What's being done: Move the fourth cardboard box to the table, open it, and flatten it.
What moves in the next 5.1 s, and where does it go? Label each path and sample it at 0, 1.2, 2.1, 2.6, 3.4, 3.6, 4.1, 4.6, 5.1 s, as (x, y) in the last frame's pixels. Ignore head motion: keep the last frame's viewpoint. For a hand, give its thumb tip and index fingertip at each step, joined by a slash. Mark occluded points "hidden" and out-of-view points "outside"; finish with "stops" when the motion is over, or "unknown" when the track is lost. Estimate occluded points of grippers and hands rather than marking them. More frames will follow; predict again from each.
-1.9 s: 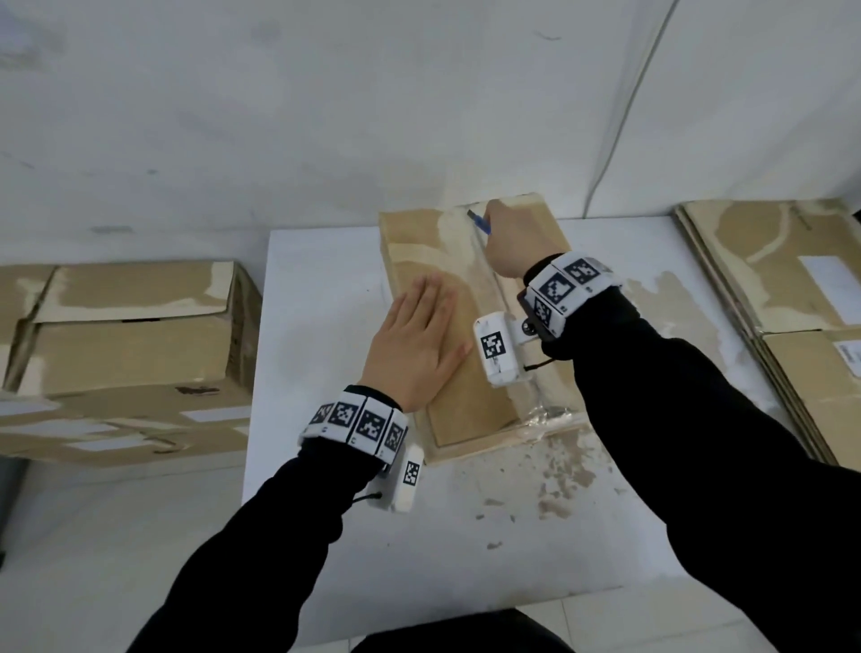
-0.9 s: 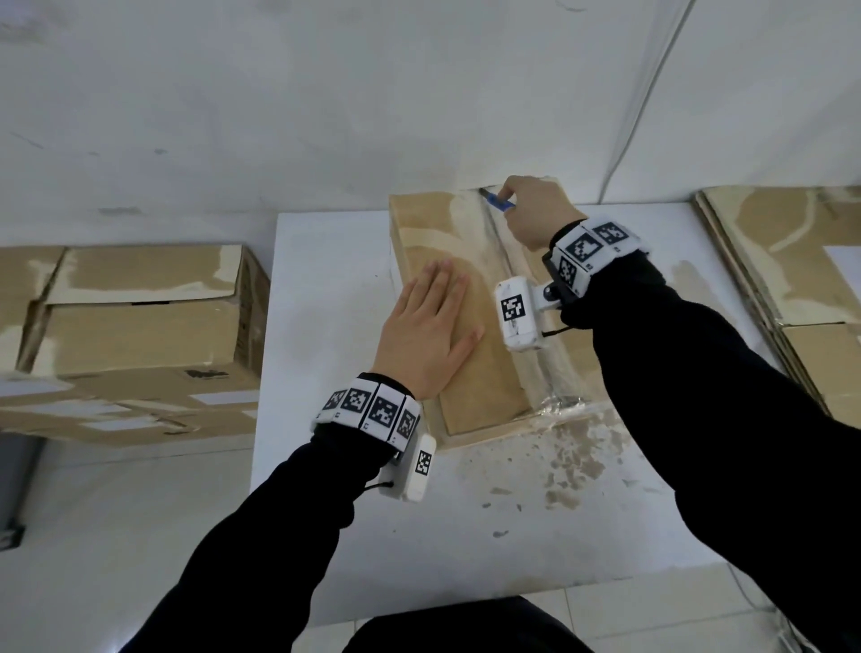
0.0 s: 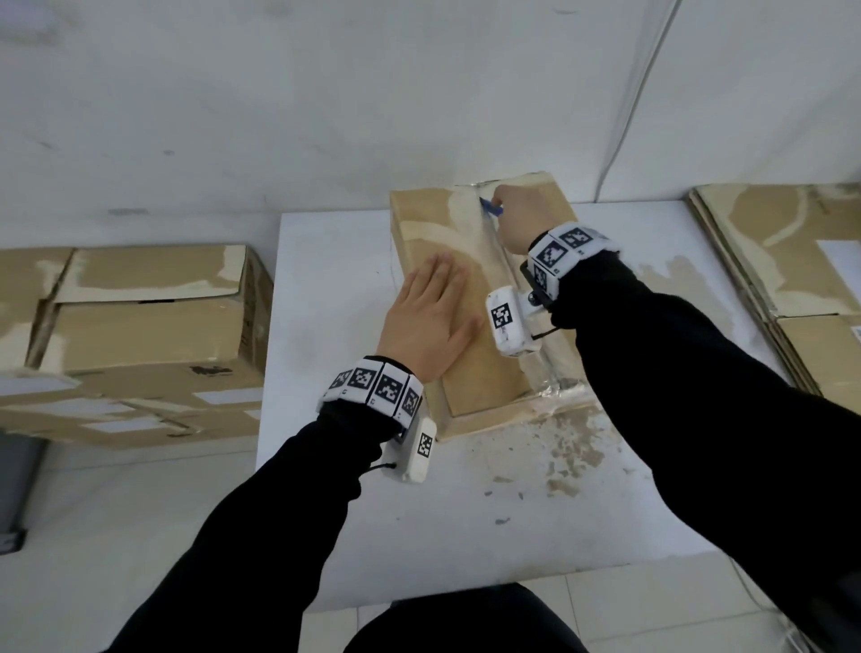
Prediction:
brown cardboard box with white label: (490, 296) (511, 305) (525, 312) (530, 315) (531, 312) (532, 306) (540, 308) (540, 310) (596, 345)
blue utility knife: (492, 209) (574, 388) (594, 415) (605, 421) (653, 425) (630, 435) (637, 433) (638, 399) (781, 338)
left hand: (478, 310)/(461, 260) (476, 308)/(458, 260) (483, 399)/(535, 344) (488, 398)/(537, 338) (501, 393)/(544, 327) (537, 366)/(524, 345) (535, 313)/(544, 322) (550, 318)/(555, 314) (535, 347)/(542, 317)
right hand: (504, 204)/(501, 208) (603, 395)/(574, 383) (614, 429)/(594, 407) (618, 430)/(597, 412) (658, 432)/(638, 408) (619, 434)/(599, 408) (629, 433)/(602, 407) (650, 415)/(608, 381) (780, 345)/(760, 361)

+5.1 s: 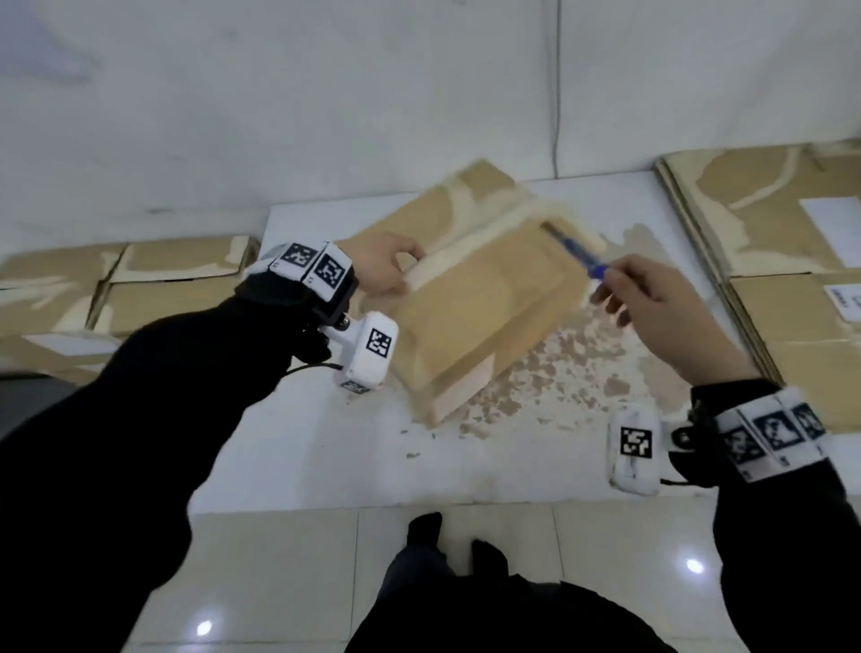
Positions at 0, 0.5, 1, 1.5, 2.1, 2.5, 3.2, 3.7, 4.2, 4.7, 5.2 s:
brown cardboard box with white label: (471, 285) (432, 305) (439, 306) (431, 299) (446, 314) (448, 316) (451, 315) (474, 324) (451, 323) (434, 308) (438, 327)
blue utility knife: (579, 253) (563, 299) (579, 343) (606, 331) (606, 345) (618, 336) (673, 290) (664, 379) stops
left hand: (408, 285)/(423, 262) (518, 330)/(497, 300) (532, 356)/(511, 306) (538, 341)/(514, 282) (486, 288)/(460, 287) (488, 291)/(484, 298) (487, 282)/(476, 284) (490, 257)/(473, 271) (476, 452)/(446, 382) (482, 429)/(431, 402) (461, 423)/(420, 364)
right hand: (610, 269)/(595, 286) (579, 320)/(564, 323) (600, 340)/(584, 344) (630, 345)/(612, 332) (617, 353)/(599, 344) (637, 345)/(615, 334) (698, 302)/(679, 292) (596, 336)/(574, 334) (537, 225)/(539, 191) (429, 304)/(454, 308) (530, 327)/(575, 318)

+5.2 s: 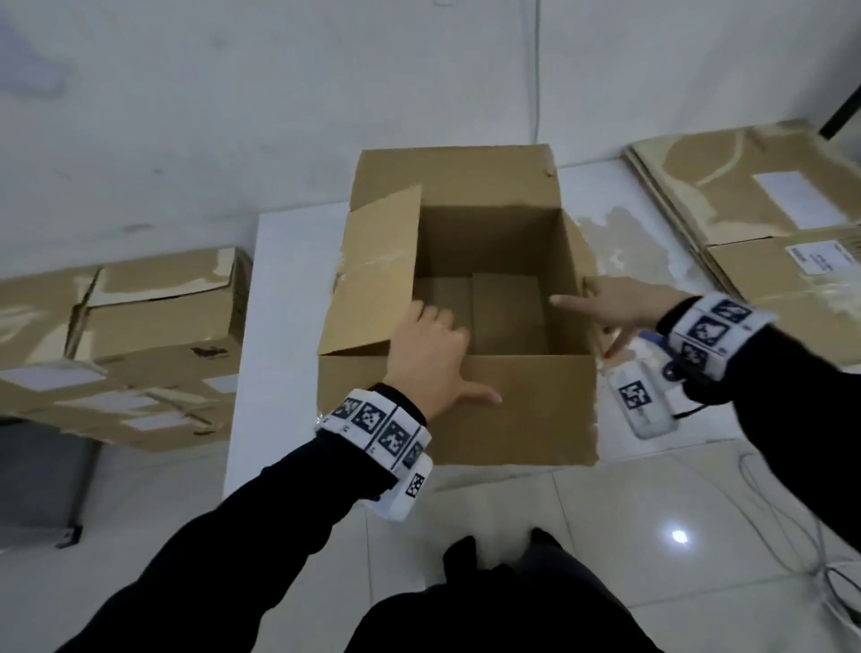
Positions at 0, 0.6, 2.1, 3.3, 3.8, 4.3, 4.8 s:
brown cardboard box with white label: (464, 307) (501, 185) (508, 245) (481, 287) (456, 269) (448, 277) (448, 281)
left hand: (503, 391)/(451, 343) (442, 180)/(417, 123) (589, 209)/(560, 177) (533, 318)/(486, 272) (459, 355)/(430, 323) (422, 265)/(409, 242) (405, 282)/(376, 260)
right hand: (553, 298)/(586, 289) (561, 302)/(610, 259) (526, 227)/(499, 182) (550, 290)/(546, 280) (494, 335)/(497, 310) (455, 262)/(463, 236) (472, 280)/(476, 251)

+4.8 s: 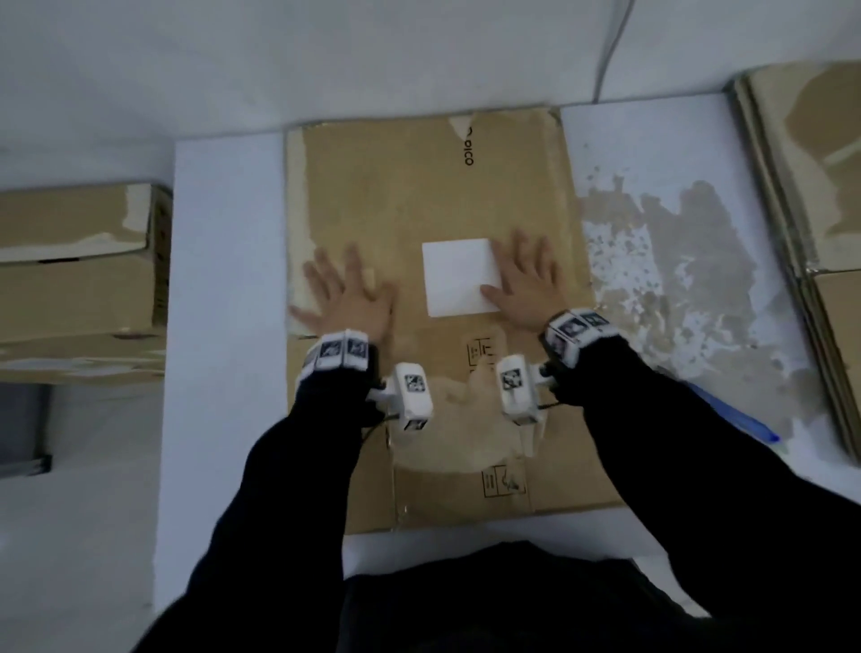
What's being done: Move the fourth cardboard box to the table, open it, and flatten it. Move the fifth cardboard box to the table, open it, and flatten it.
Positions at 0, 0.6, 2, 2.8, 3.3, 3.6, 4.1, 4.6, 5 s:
brown cardboard box with white label: (451, 320) (487, 367) outside outside stops
brown cardboard box with torn tape marks: (81, 269) (81, 269) (81, 269) (81, 269) (81, 269) (81, 269) (81, 269) (81, 269) (61, 264)
left hand: (389, 286)/(349, 246) (313, 329)/(303, 352) outside/(808, 229) outside outside outside outside outside outside
right hand: (483, 288)/(493, 240) (633, 318)/(639, 312) outside (785, 587)/(778, 601) (460, 620)/(458, 628) (374, 586)/(374, 607) outside (102, 463)/(97, 471) (136, 252)/(189, 262)

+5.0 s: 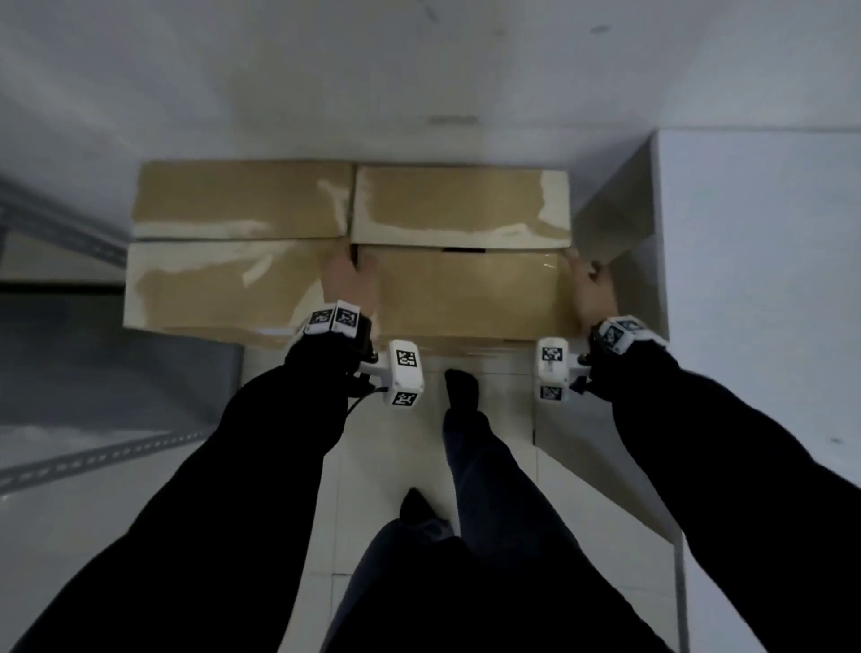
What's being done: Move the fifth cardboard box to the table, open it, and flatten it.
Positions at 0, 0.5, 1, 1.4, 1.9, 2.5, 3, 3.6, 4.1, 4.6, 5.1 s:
brown cardboard box with torn tape marks: (463, 253) (459, 259) (488, 285) (819, 380) outside outside outside outside outside outside outside
left hand: (364, 256)/(363, 260) (392, 222)/(361, 243) (344, 267)/(308, 260) (715, 401)/(607, 344) outside outside outside outside outside outside outside
right hand: (571, 253)/(588, 265) (570, 231)/(557, 255) (703, 313)/(655, 279) outside outside outside outside outside outside outside outside

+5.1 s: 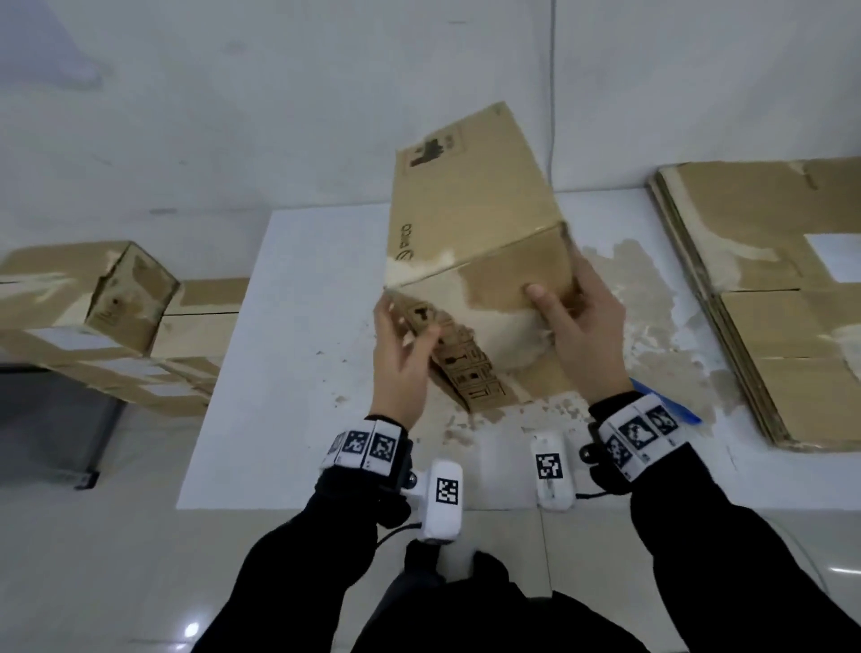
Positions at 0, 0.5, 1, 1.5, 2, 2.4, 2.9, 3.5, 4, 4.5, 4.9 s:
brown cardboard box with torn tape marks: (478, 263) (416, 319) (404, 324) (384, 317) (371, 316) (391, 317) (393, 321) (390, 321) (395, 316) (408, 312) (411, 313)
blue utility knife: (665, 401) (665, 401) (594, 294) (384, 240) (376, 239) (404, 315) (459, 411) (450, 414) (492, 430) (487, 439) (498, 380)
left hand: (435, 323)/(402, 293) (373, 353)/(366, 329) (380, 380)/(369, 347) (359, 312)/(337, 273) (357, 312)/(337, 270) (355, 311)/(338, 272) (373, 321)/(381, 301) (410, 346)/(407, 336) (424, 339)/(413, 334) (444, 320)/(431, 337) (433, 311)/(423, 326)
right hand: (531, 283)/(557, 227) (590, 333)/(589, 312) (606, 308)/(598, 317) (395, 249)/(389, 249) (379, 239)/(379, 244) (401, 310)/(394, 304) (463, 429)/(450, 381) (452, 431)/(445, 390) (485, 428)/(465, 385) (478, 436)/(449, 394) (532, 414)/(497, 371)

